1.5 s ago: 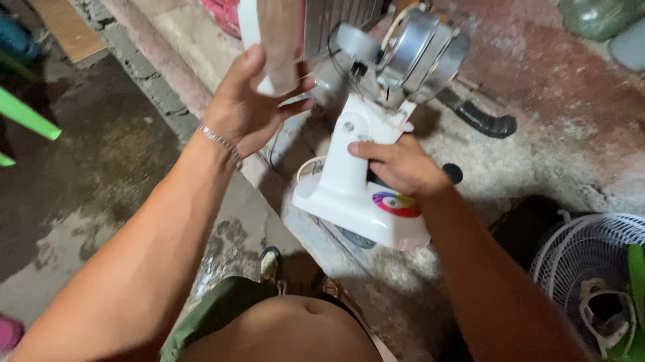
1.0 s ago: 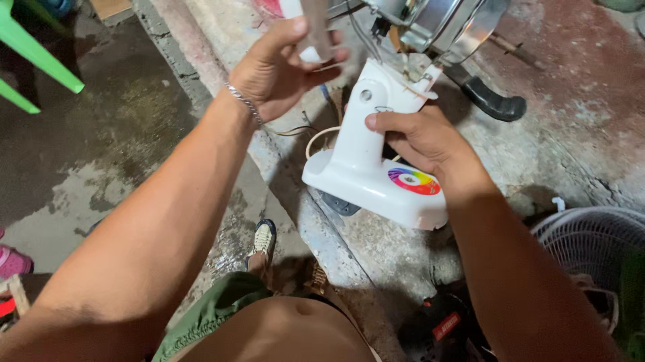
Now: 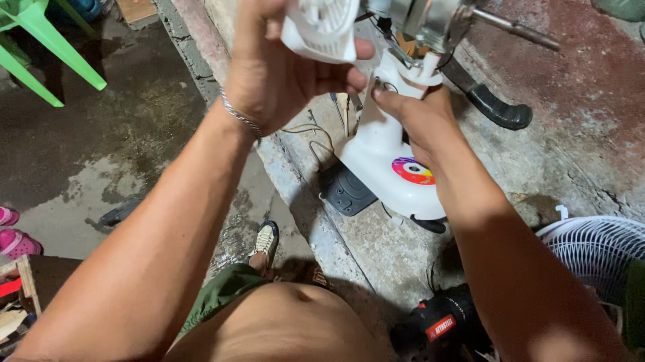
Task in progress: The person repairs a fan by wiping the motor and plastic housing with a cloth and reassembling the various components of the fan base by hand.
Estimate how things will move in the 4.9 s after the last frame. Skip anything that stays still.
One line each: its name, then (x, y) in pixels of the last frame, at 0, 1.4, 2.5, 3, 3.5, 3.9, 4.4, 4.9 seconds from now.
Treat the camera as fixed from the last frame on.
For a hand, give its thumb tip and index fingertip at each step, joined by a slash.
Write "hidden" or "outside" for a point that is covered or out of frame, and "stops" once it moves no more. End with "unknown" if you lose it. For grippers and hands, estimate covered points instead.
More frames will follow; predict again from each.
white fan stand with motor and cord: (395, 111) (424, 156) (386, 156) (373, 155) (359, 156) (347, 171) stops
round white vented motor cover: (321, 25) (327, 59) (364, 89) stops
left hand: (275, 1)/(347, 13) (326, 96)/(333, 75) (414, 120)/(389, 103) (406, 148)/(386, 124) (372, 164)/(348, 127) (512, 240)/(489, 199) outside outside/(627, 285)
right hand: (380, 99)/(385, 68) (417, 142)/(418, 126) (375, 155)/(380, 138) (398, 171)/(410, 167) (509, 188)/(541, 177) outside outside outside

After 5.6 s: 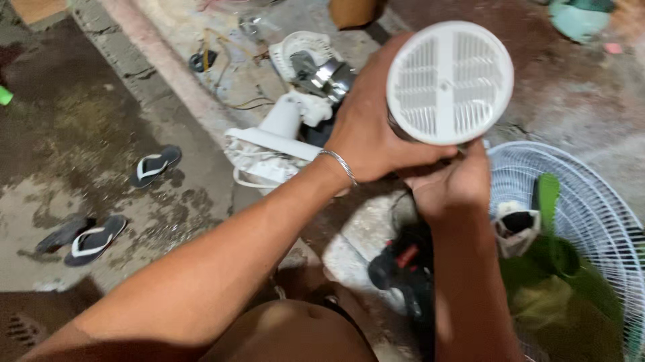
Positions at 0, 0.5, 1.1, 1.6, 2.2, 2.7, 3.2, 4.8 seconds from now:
white fan stand with motor and cord: (287, 119) (287, 119) (279, 117) (278, 52) (273, 45) (283, 28) (293, 67) hidden
white cylindrical motor housing: (448, 85) (401, 72) (388, 57) outside outside outside outside (391, 30)
left hand: (448, 151)/(409, 34) (308, 95)/(304, 60) (292, 116)/(273, 88) (295, 52)/(274, 10) (291, 40)/(258, 5) (314, 24)/outside outside unknown
right hand: (473, 128)/(436, 107) (466, 87)/(423, 67) (434, 87)/(397, 83) (507, 62)/(460, 35) (474, 52)/(435, 23) (422, 8)/outside outside (450, 69)/(419, 71)

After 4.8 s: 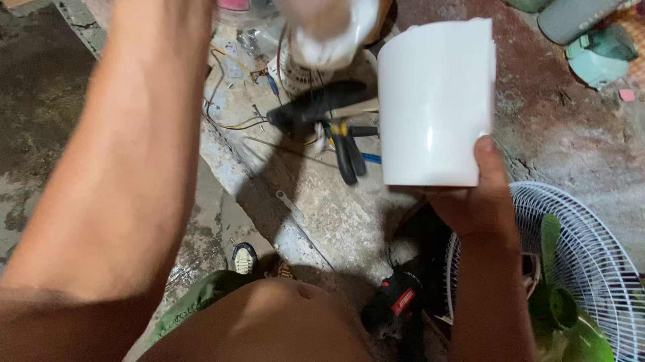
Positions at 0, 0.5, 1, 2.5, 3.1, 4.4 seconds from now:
white fan stand with motor and cord: hidden hidden outside (194, 49) (196, 75) (203, 98)
white cylindrical motor housing: (436, 103) (408, 128) (419, 129) stops
black oval base plate: (314, 109) (314, 109) (305, 110) (333, 132) (329, 130) (396, 136)
right hand: (485, 135)/(445, 123) (419, 138)/(404, 144) (311, 78)/(328, 74) (344, 89)/(363, 50) (294, 144)/(295, 145) (376, 60)/(378, 52)

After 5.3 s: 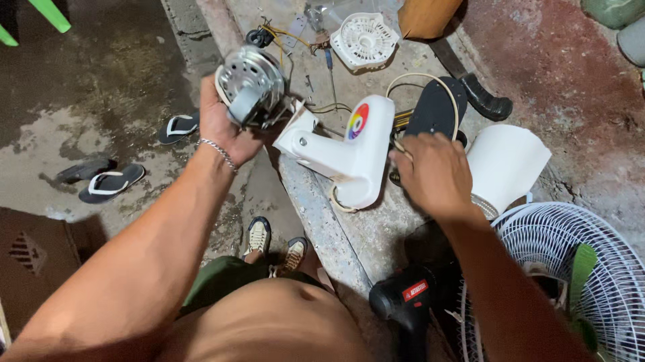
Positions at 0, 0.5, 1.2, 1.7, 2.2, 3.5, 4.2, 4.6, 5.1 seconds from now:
white fan stand with motor and cord: (317, 149) (324, 149) (349, 170) (346, 159) (356, 172) (364, 144) (382, 152) (388, 162) (380, 164)
yellow and black utility knife: (403, 121) (403, 121) (403, 121) (403, 121) (403, 121) (407, 115) (418, 171) (421, 209) (435, 201)
left hand: (221, 68)/(261, 64) (243, 71)/(257, 80) (306, 113)/(272, 103) (433, 204)/(378, 154) (416, 203)/(391, 172) (406, 161)/(393, 132) (422, 166)/(414, 131) (428, 181)/(420, 146) (433, 187)/(414, 148)
right hand: (394, 154)/(402, 152) (412, 185)/(412, 184) (426, 214)/(426, 215) (412, 175)/(415, 169) (418, 172)/(427, 179) (422, 142)/(423, 123) (439, 147)/(431, 145) (444, 187)/(436, 187) (450, 175)/(444, 165)

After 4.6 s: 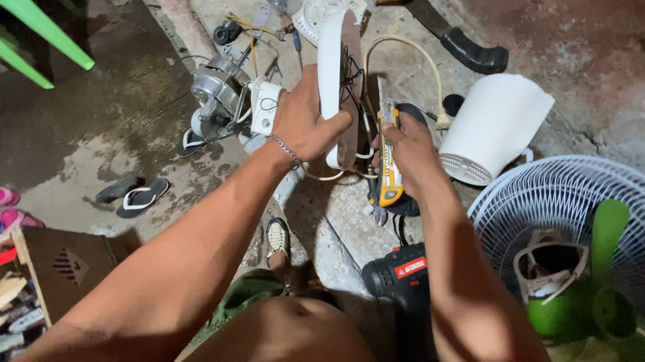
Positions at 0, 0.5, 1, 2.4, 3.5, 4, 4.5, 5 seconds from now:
white fan stand with motor and cord: (297, 101) (293, 99) (288, 88) (319, 111) (314, 114) (303, 113) stops
black and yellow pliers: (378, 206) (378, 206) (378, 206) hidden (414, 145) (402, 129) (371, 145) (426, 114)
yellow and black utility knife: (389, 156) (394, 142) (443, 17) (422, 49) stops
left hand: (345, 113)/(331, 75) (357, 120)/(334, 82) (351, 115)/(328, 85) (317, 115)/(311, 79) (327, 131)/(322, 96) (394, 147)/(379, 127) (342, 111)/(336, 114) (390, 117)/(375, 126)
right hand: (385, 121)/(379, 124) (385, 105)/(383, 97) (463, 11)/(482, 17) (367, 157)/(375, 136) (454, 102)/(444, 104) (431, 119)/(423, 115) (426, 88)/(425, 78) (445, 93)/(428, 103)

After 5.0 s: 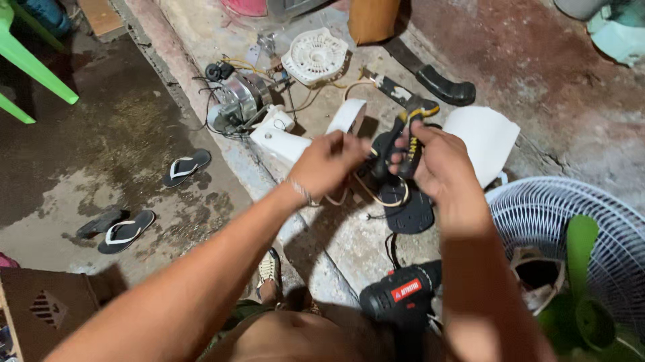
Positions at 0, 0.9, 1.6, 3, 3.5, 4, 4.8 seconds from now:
white fan stand with motor and cord: (290, 136) (296, 140) (299, 85) (184, 38) (175, 23) (179, 39) (201, 69)
black oval base plate: (407, 201) (407, 201) (407, 201) (407, 201) (407, 201) (407, 201) (316, 154)
black and yellow pliers: (405, 143) (420, 66) stops
small blue-handled screwdriver: (364, 147) (364, 147) (364, 147) hidden (361, 133) (347, 156) (314, 14)
left hand: (371, 145)/(359, 154) (331, 165)/(316, 145) (303, 91)/(296, 82) (193, 65)/(206, 57) (173, 49)/(186, 43) (188, 63)/(201, 48) (221, 92)/(229, 76)
right hand: (419, 125)/(405, 133) (353, 196)/(367, 165) (391, 163)/(384, 162) (320, 140)/(320, 132) (363, 99)/(354, 101) (358, 121)/(348, 124) (346, 174)/(375, 143)

